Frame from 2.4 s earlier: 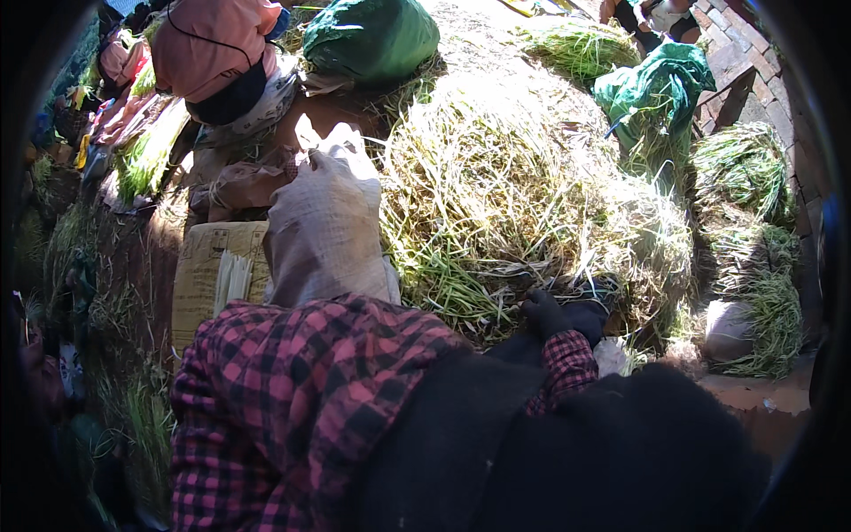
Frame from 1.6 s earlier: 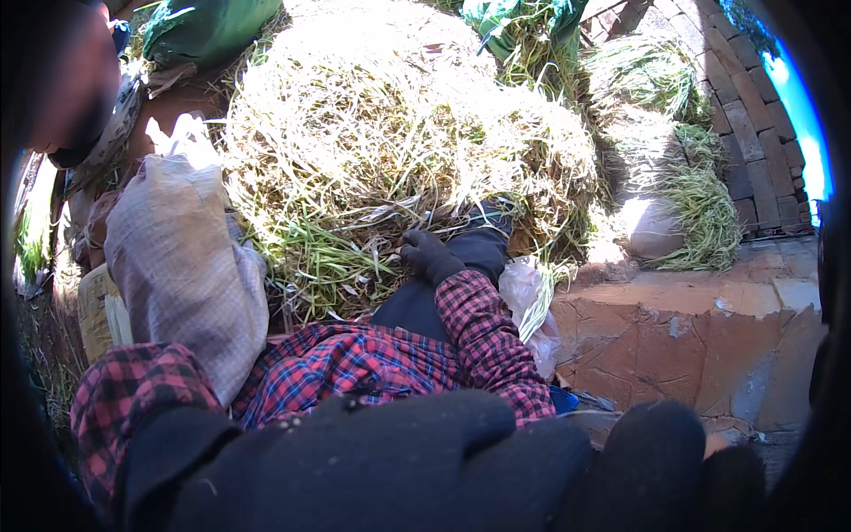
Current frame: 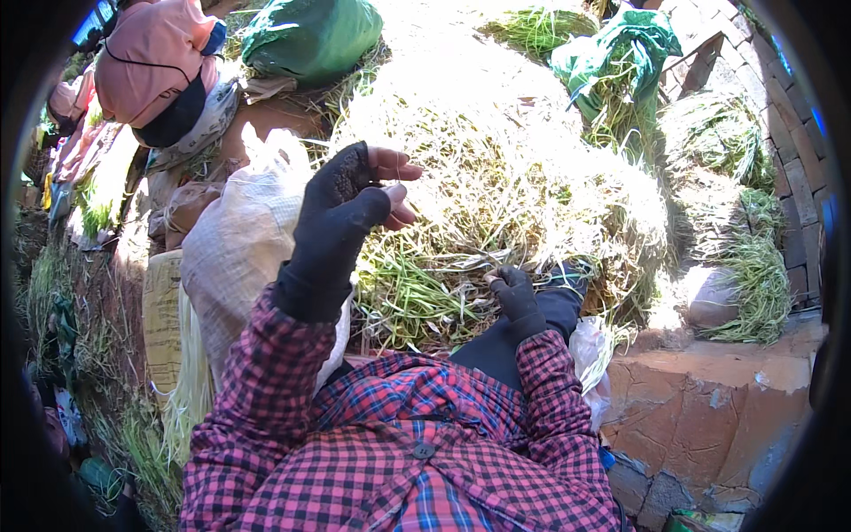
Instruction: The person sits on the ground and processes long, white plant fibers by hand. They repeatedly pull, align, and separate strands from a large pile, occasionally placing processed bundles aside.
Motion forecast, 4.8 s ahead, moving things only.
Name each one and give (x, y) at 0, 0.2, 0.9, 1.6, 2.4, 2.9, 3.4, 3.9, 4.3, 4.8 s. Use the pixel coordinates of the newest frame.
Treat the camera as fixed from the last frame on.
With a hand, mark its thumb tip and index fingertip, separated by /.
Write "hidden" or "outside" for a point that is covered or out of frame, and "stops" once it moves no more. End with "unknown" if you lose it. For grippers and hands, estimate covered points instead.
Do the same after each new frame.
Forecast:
bunch of peeled white stalks: hidden hidden (406, 210) (392, 213) (346, 190) (340, 169) (317, 174) (316, 181) (323, 182) (353, 203)
long pale stalk: hidden hidden hidden hidden hidden hidden hidden hidden (441, 175) (387, 195)
left hand: (403, 190)/(411, 161) (370, 175)/(370, 162) (374, 201)/(374, 196) (393, 229)/(391, 230) (324, 167)/(325, 172) (344, 167)/(346, 169) (316, 171)/(329, 180) (326, 171)/(338, 182) (331, 174)/(344, 187) (378, 202)/(375, 201)
right hand: (489, 277)/(489, 276) (445, 233)/(447, 231) (419, 247)/(421, 246) (416, 247)/(421, 249) (432, 271)/(439, 271) (407, 253)/(407, 243) (430, 212)/(440, 212) (515, 193)/(518, 191) (450, 201)/(456, 200) (407, 259)/(415, 251)

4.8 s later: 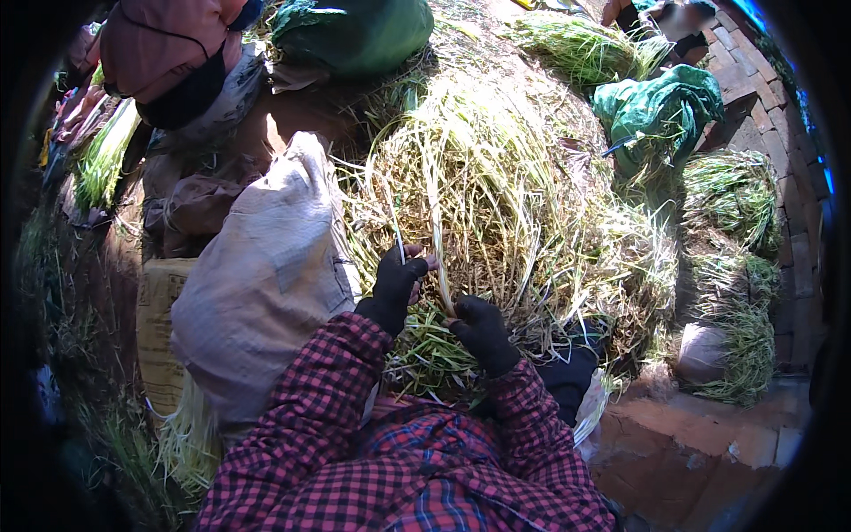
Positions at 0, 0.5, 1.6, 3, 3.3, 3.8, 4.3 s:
bunch of peeled white stalks: (400, 250) (410, 261) (420, 261) (418, 261) (418, 260) (435, 258) (368, 228)
long pale stalk: (439, 246) (435, 253) (442, 253) (438, 245) (436, 245) (448, 240) (410, 251)
left hand: (431, 258)/(424, 251) (440, 280)/(428, 280) (447, 281)/(441, 265) (443, 272)/(442, 270) (443, 272)/(439, 266) (453, 283)/(442, 276) (393, 228)/(388, 232)
right hand: (452, 321)/(460, 313) (442, 337)/(446, 325) (458, 302)/(457, 306) (452, 321)/(447, 317) (452, 297)/(450, 298) (459, 305)/(452, 308) (471, 356)/(468, 360)

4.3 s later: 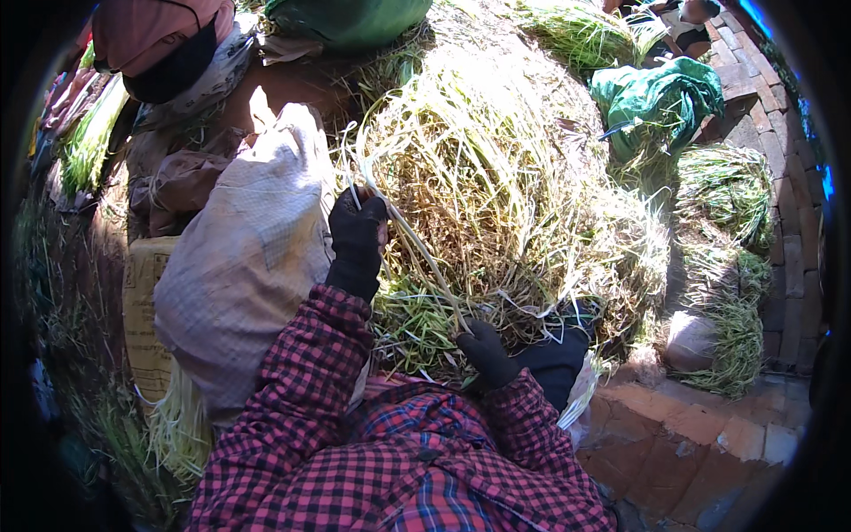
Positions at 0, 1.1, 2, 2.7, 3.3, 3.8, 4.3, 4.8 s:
bunch of peeled white stalks: (356, 199) (356, 210) (412, 233) (426, 237) (392, 213) (341, 187) (395, 215) (406, 213)
long pale stalk: (399, 223) (387, 230) (422, 228) hidden hidden hidden hidden hidden
long pale stalk: hidden hidden hidden hidden hidden hidden (423, 252) (424, 219)
left hand: (382, 199)/(377, 203) (382, 214)/(376, 220) (433, 246)/(435, 240) (435, 245)/(432, 264) (403, 205)/(410, 221) (339, 174)/(353, 191) (426, 239)/(412, 228) (430, 237)/(433, 230)
right hand: (461, 334)/(458, 337) (428, 313)/(430, 292) (438, 305)/(446, 299) (454, 292)/(448, 290) (529, 311)/(542, 281) (461, 246)/(469, 241) (436, 309)/(443, 299) (431, 262)/(421, 258)

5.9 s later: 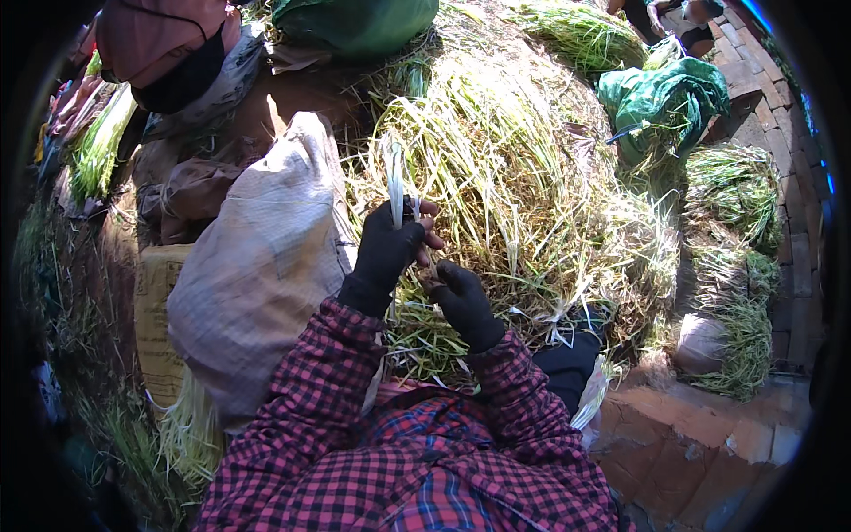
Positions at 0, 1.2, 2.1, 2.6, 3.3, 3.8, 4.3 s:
bunch of peeled white stalks: (398, 206) (344, 192) (415, 234) (369, 213) (327, 198) (412, 218) (378, 203)
long pale stalk: hidden (476, 238) (438, 233) (407, 240) (408, 238) (429, 216) (426, 235)
left hand: (424, 218)/(428, 208) (382, 189)/(385, 185) (441, 252)/(430, 242) (408, 227)/(393, 217) (365, 195)/(353, 188) (439, 226)/(440, 229) (392, 197)/(405, 212)
right hand: (428, 291)/(430, 282) (484, 292)/(475, 296) (442, 283)/(440, 280) (468, 289)/(471, 288) (509, 323)/(509, 323) (433, 300)/(429, 295) (503, 259)/(502, 257)

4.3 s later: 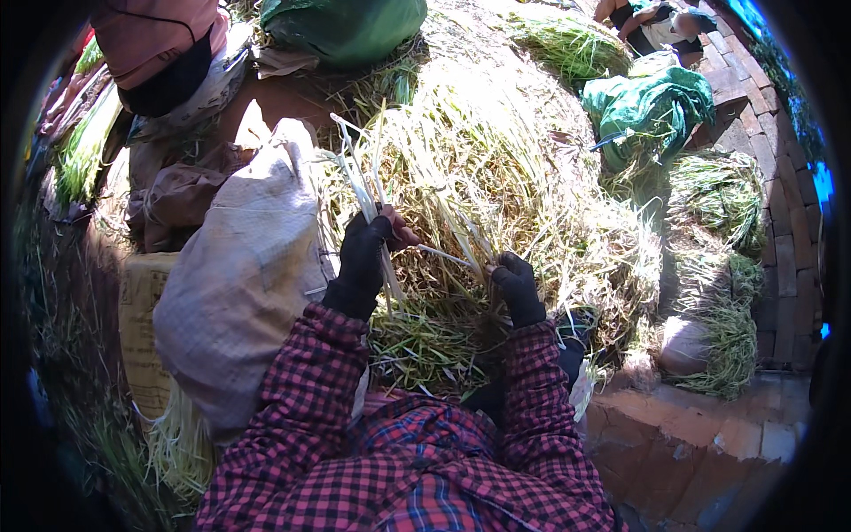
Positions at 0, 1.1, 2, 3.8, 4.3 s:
bunch of peeled white stalks: (368, 213) (381, 226) (400, 234) (356, 357) (357, 347)
left hand: (383, 207)/(395, 222) (421, 241)/(408, 228) (433, 257)/(422, 238) (371, 369)/(384, 377) (384, 363)/(393, 376)
right hand: (491, 268)/(490, 266) (523, 260)/(532, 254) (442, 320)/(441, 316) (440, 354)/(435, 348) (446, 398)/(432, 395)

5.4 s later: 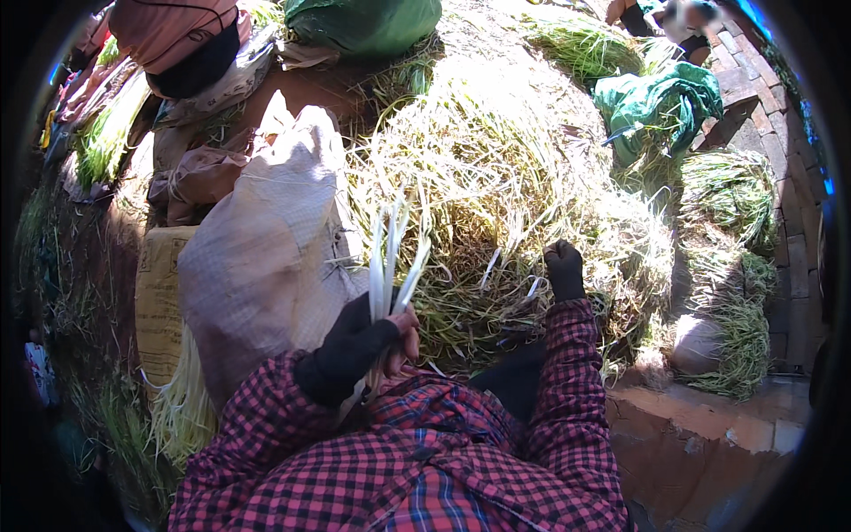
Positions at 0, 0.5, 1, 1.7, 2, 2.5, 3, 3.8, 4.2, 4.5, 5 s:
bunch of peeled white stalks: (383, 299) (375, 219) (384, 217) (419, 236) (415, 234) (323, 172) (394, 209) (406, 228) (392, 218) (393, 220) (408, 223)
long pale stalk: hidden (474, 235) (465, 233) (444, 242) (437, 232) (404, 214) (416, 210) hidden hidden hidden hidden
long pale stalk: hidden hidden hidden hidden hidden hidden hidden (433, 219) (428, 201) (421, 212) (435, 208)
left hand: (398, 321)/(405, 323) (400, 213)/(401, 216) (413, 212)/(411, 213) (449, 262)/(436, 239) (444, 260)/(432, 236) (377, 183)/(362, 168) (415, 210)/(416, 214) (437, 247)/(424, 234) (430, 234)/(417, 214) (431, 239)/(416, 217) (440, 252)/(431, 230)
right hand: (540, 246)/(543, 250) (481, 263)/(484, 259) (470, 255)/(475, 255) (486, 266)/(486, 271) (454, 251)/(454, 253) (559, 281)/(567, 282) (430, 270)/(429, 265) (442, 297)/(450, 287) (445, 262)/(445, 264) (452, 277)/(452, 283) (446, 268)/(440, 267)

